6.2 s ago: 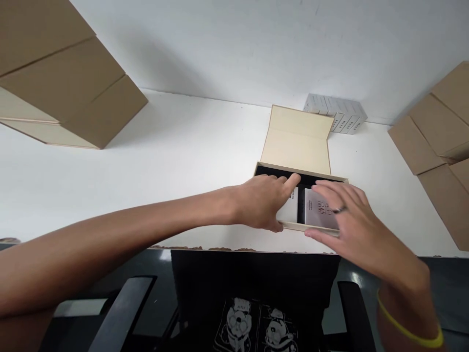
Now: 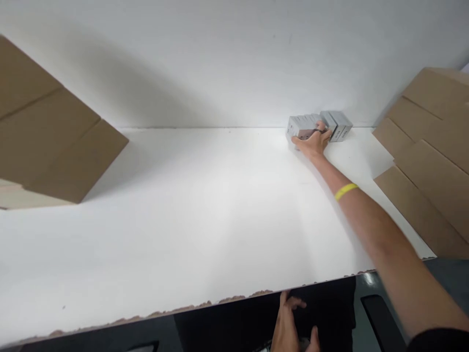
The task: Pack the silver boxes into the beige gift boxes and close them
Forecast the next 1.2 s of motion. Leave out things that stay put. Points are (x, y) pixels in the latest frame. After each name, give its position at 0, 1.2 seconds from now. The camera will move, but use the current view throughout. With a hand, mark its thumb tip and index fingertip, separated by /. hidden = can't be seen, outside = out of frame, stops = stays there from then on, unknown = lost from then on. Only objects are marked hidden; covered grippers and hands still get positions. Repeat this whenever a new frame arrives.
small bunch of silver boxes: (305, 129) (288, 200)
left hand: (306, 329)/(299, 302) outside
right hand: (294, 141)/(316, 124) (291, 225)/(269, 180)

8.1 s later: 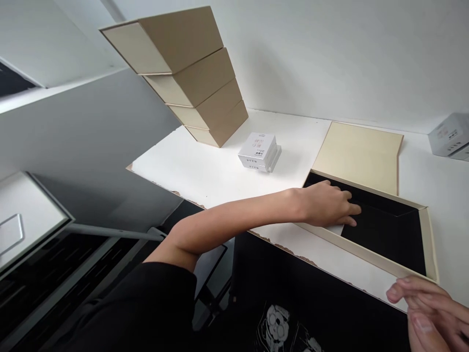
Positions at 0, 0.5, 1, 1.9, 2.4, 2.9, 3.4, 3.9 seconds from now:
silver box: (328, 217) (319, 212) (319, 212) hidden hidden hidden hidden hidden
silver box: (257, 149) (257, 149) (225, 123) (327, 215) (321, 210) stops
silver box: (260, 160) (260, 160) (260, 160) (260, 160) (260, 160) (281, 152) (384, 188) hidden
left hand: (356, 224)/(347, 214) (287, 155)/(272, 129) (210, 85)/(234, 109) (320, 236)/(354, 217) (320, 186)/(329, 156) (276, 169)/(271, 141) (409, 181)/(396, 178) unknown

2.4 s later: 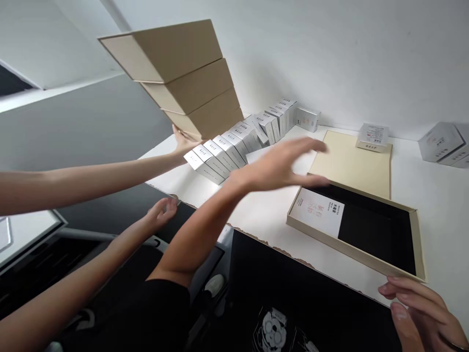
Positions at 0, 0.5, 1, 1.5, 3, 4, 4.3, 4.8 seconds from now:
silver box: (317, 211) (317, 211) (317, 211) (317, 211) (317, 211) (326, 212) (329, 203) (329, 203)
silver box: (257, 155) (280, 157) (375, 191) hidden hidden hidden hidden hidden
silver box: (269, 165) (269, 165) (269, 165) (269, 165) (269, 165) (375, 232) (384, 233) (384, 233)
silver box: (373, 137) (373, 137) (373, 137) (373, 137) (373, 137) (373, 137) (373, 137) (362, 133)
left hand: (317, 189)/(325, 161) (275, 173)/(270, 145) (398, 184)/(387, 182) unknown
right hand: (388, 304)/(393, 302) (381, 300)/(382, 295) (387, 302)/(387, 299) (395, 302)/(394, 301) (398, 281)/(397, 260) (372, 259)/(359, 245) (374, 243)/(359, 218) (355, 142)/(366, 136)

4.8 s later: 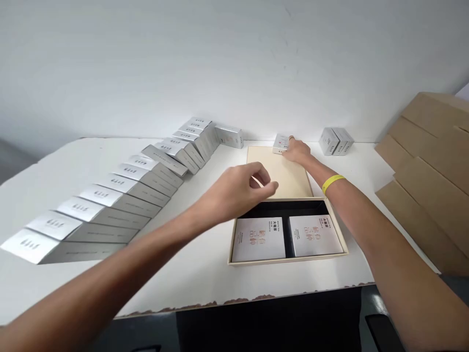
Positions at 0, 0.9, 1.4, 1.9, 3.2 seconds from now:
silver box: (283, 145) (283, 144) (314, 148) (315, 144) (320, 142)
left hand: (277, 186)/(267, 188) (252, 168)/(242, 157) (266, 157)/(258, 146) (259, 159)/(249, 147) (258, 163)/(248, 153)
right hand: (281, 153)/(287, 145) (277, 151)/(284, 145) (309, 137)/(317, 134) (307, 150)/(313, 144) (315, 143)/(320, 143)

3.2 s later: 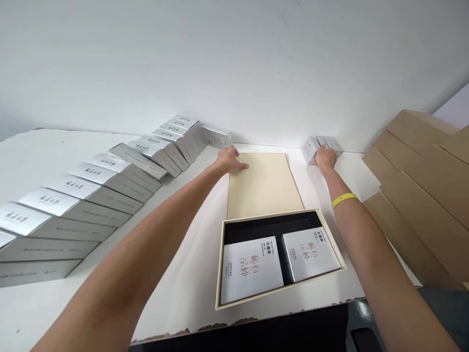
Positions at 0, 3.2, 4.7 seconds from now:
silver box: (216, 138) (216, 138) (227, 133)
long row of silver boxes: (110, 186) (80, 200) (73, 195)
left hand: (248, 167)/(238, 157) (35, 284)/outside (58, 263)/outside
right hand: (307, 150)/(312, 150) (156, 162)/(162, 144) (225, 140)/(235, 129)

